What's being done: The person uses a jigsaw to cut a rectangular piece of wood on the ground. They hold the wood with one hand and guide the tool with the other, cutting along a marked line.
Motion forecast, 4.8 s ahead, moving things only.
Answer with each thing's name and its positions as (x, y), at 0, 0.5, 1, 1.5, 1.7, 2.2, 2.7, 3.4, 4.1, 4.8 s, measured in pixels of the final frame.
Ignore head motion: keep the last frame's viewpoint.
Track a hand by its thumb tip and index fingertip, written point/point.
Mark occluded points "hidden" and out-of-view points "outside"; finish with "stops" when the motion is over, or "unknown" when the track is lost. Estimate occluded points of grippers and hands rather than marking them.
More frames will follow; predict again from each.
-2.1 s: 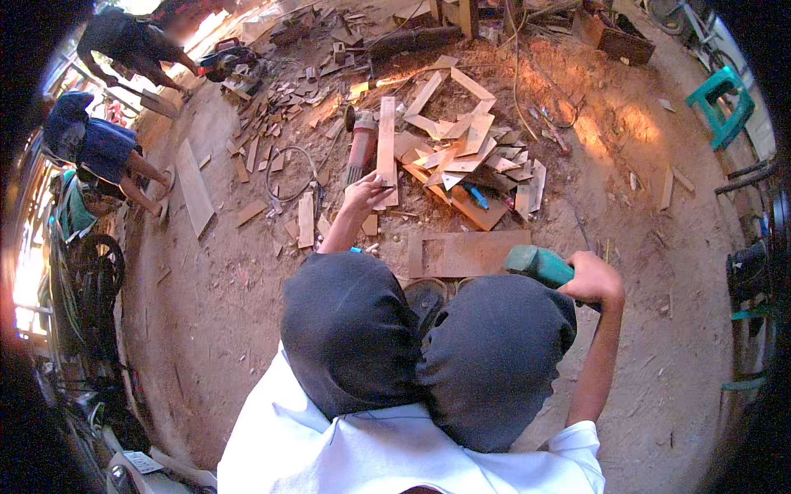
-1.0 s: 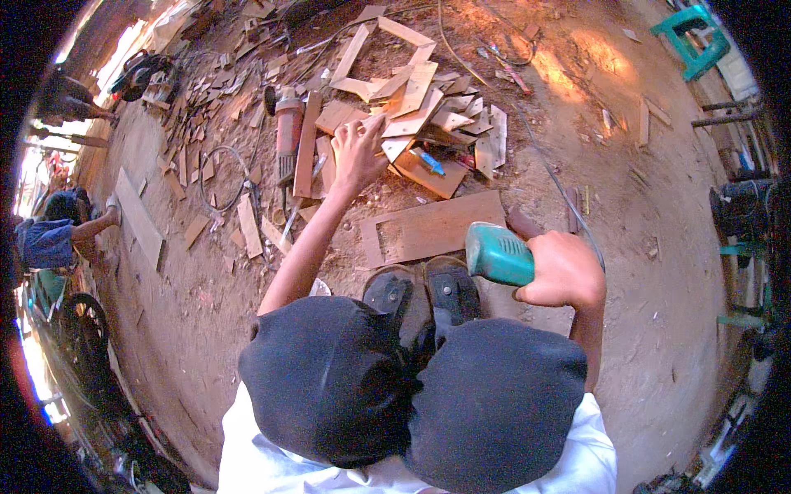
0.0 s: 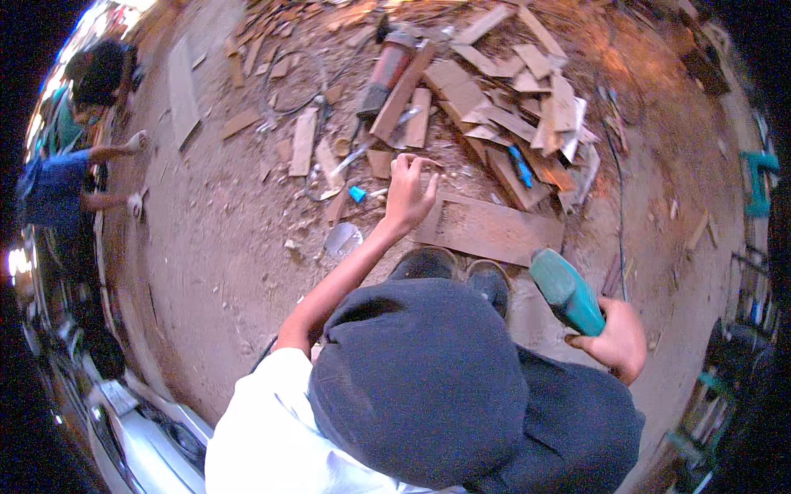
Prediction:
green electric drill: (569, 294) (575, 280) (571, 276) (582, 277) (584, 276) (582, 277) (581, 270) (577, 296) (561, 312) (580, 292)
short mitred wood slat: (240, 122) (240, 122) (240, 122) (240, 122) (240, 122) (240, 122) (247, 118) (247, 80) (491, 228) (508, 222)
left hand: (435, 179)/(428, 164) (331, 182)/(322, 174) (314, 170)/(299, 165) (286, 164)/(283, 163) (258, 141)/(253, 141) (242, 136)/(242, 114) (243, 131)/(243, 112) (244, 87)/(236, 90) (465, 240)/(456, 219) (488, 233)/(486, 202)
right hand: (570, 343)/(587, 319) (581, 324)/(593, 302) (580, 321)/(591, 298) (589, 323)/(601, 299) (592, 322)/(605, 298) (588, 322)/(609, 293) (589, 316)/(604, 294) (579, 347)/(590, 330) (559, 369)/(567, 355) (579, 359)/(576, 324)

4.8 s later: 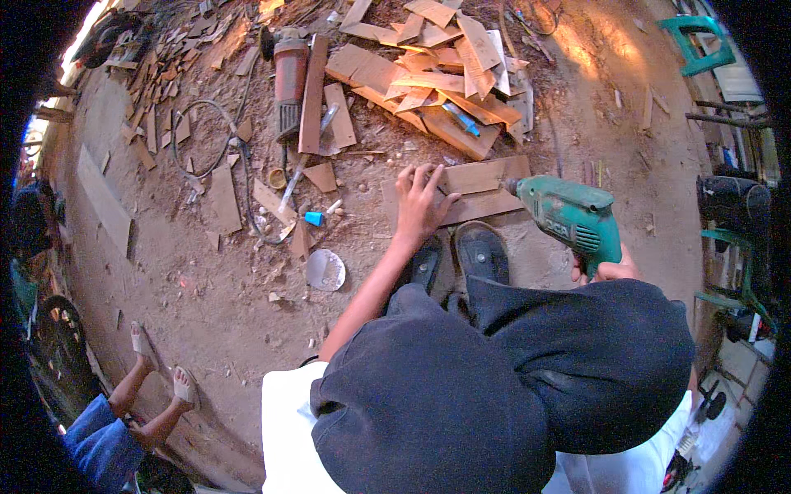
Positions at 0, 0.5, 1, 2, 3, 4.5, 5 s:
green electric drill: (571, 216) (550, 218) (544, 207) (544, 184) (542, 200) (541, 211) (544, 209)
right hand: (598, 279)/(580, 247) (582, 280)/(560, 254) (575, 260)/(561, 245) (569, 224)/(576, 233) (579, 251)/(585, 245) (592, 249)/(596, 231) (591, 248)/(595, 230)

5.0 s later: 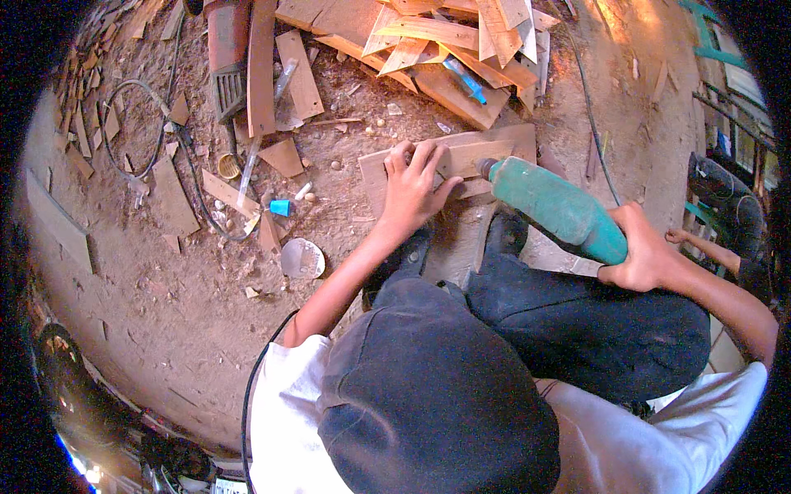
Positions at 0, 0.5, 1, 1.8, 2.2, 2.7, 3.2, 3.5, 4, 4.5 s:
green electric drill: (556, 210) (561, 196) (545, 203) (533, 221) (550, 198) (561, 197) (580, 166) (593, 178) (605, 190) (588, 193)
short mitred wood slat: (467, 158) (465, 158) (456, 155) (462, 153) (457, 154) (464, 158) (465, 156) (461, 152) (449, 158) (452, 152)
left hand: (454, 181)/(443, 147) (453, 179)/(441, 146) (449, 179)/(438, 143) (446, 178)/(436, 146) (446, 176)/(435, 144) (454, 179)/(443, 144) (452, 178)/(444, 143) (445, 174)/(431, 150) (437, 170)/(421, 153) (443, 162)/(430, 152)
right hand: (600, 270)/(606, 246) (597, 264)/(603, 249) (581, 264)/(589, 254) (564, 274)/(579, 252) (575, 258)/(585, 253) (591, 257)/(601, 255) (611, 212)/(585, 213) (616, 236)/(599, 229) (633, 264)/(613, 245) (619, 256)/(601, 248)

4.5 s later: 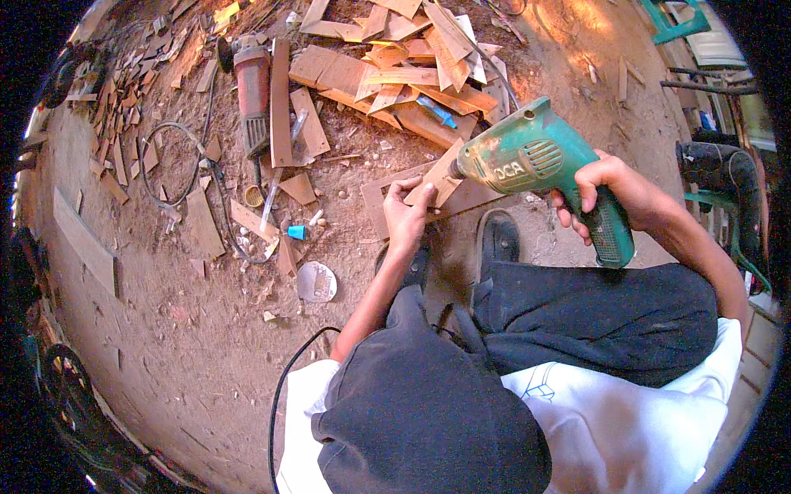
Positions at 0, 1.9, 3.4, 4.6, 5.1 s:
green electric drill: (534, 157) (524, 181) (501, 193) (506, 198) (514, 213)
left hand: (431, 185)/(421, 181) (434, 186)/(428, 185) (439, 211)/(423, 189) (432, 206)/(417, 185) (430, 205)/(416, 186)
right hand: (580, 199)/(565, 203) (565, 227)/(574, 231) (549, 241)/(554, 233) (524, 231)/(540, 237) (530, 241)/(544, 248)

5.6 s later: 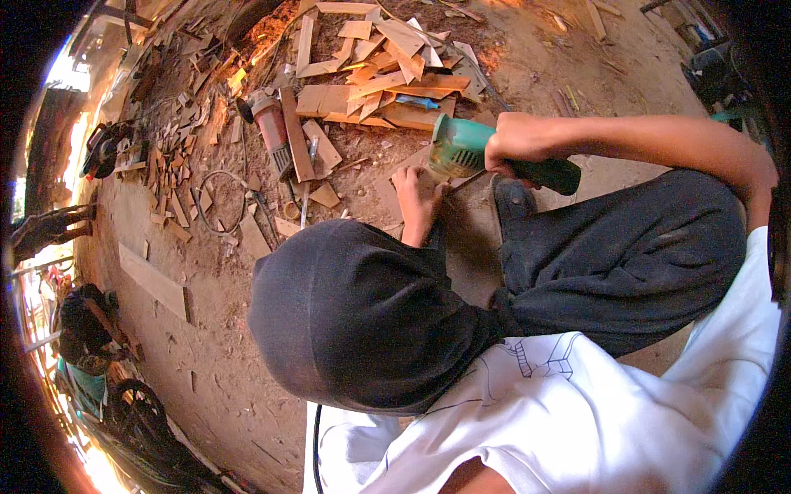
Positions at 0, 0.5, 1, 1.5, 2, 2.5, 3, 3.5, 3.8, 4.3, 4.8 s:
green electric drill: (470, 148) (471, 147) (469, 147) (472, 146) (459, 147) (488, 119) (489, 124) (482, 146) (489, 131) (488, 116) (515, 115)
short mitred wood slat: (431, 172) (431, 171) (432, 171) (438, 171) (433, 179) (422, 176) (336, 68) (353, 70) stops
thin wood slat with holes: (360, 121) (360, 121) (360, 121) (360, 121) (360, 121) (360, 121) (360, 121) (360, 121) (358, 127) (414, 155) (411, 134)
left hand: (443, 185)/(423, 171) (441, 185)/(423, 171) (444, 184)/(424, 170) (446, 184)/(427, 172) (446, 184)/(427, 174) (423, 198)/(401, 187) (352, 93)/(319, 93) (332, 145)/(327, 120) (338, 135)/(338, 122) (399, 172)/(393, 167) (405, 150)/(395, 140)
right hand: (496, 169)/(512, 173) (501, 167)/(516, 170) (499, 166)/(515, 171) (502, 168)/(514, 173) (492, 167)/(507, 171) (515, 142)/(521, 148) (520, 148)/(526, 151) (513, 171)/(526, 166) (519, 155)/(529, 156) (524, 141)/(532, 143) (541, 138)/(552, 147)

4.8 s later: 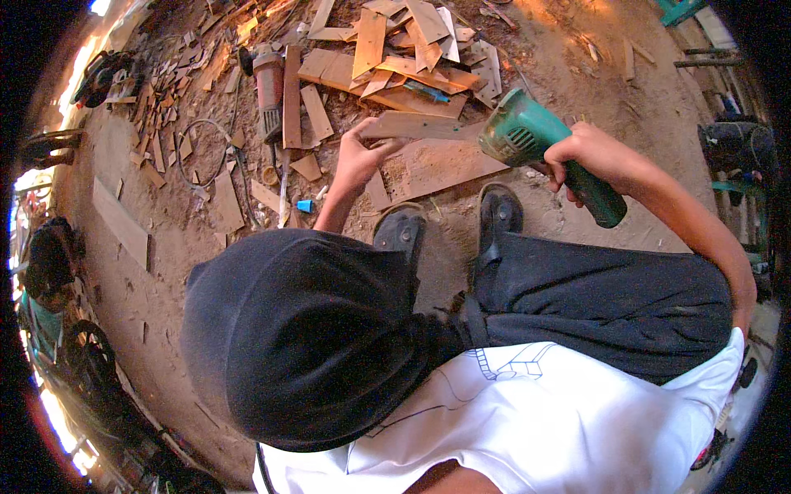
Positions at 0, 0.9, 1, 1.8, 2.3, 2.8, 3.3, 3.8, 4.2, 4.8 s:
green electric drill: (528, 133) (521, 144) (514, 145) (500, 145) (502, 147) (496, 156) stops
thin wood slat with holes: (412, 126) (453, 169) (451, 172) (441, 176) (441, 177) (440, 179) stops
left hand: (401, 140)/(392, 127) (430, 189)/(431, 159) (437, 188)/(439, 159) (441, 188)/(437, 167) stops
right hand: (549, 165)/(557, 177) (547, 172)/(553, 188) (543, 176)/(550, 191) (528, 167)/(537, 185) (532, 177)/(538, 187) (528, 192)/(534, 197) (519, 180)/(527, 191) (513, 171)/(526, 189) (512, 172)/(525, 188) (515, 178)/(529, 190)

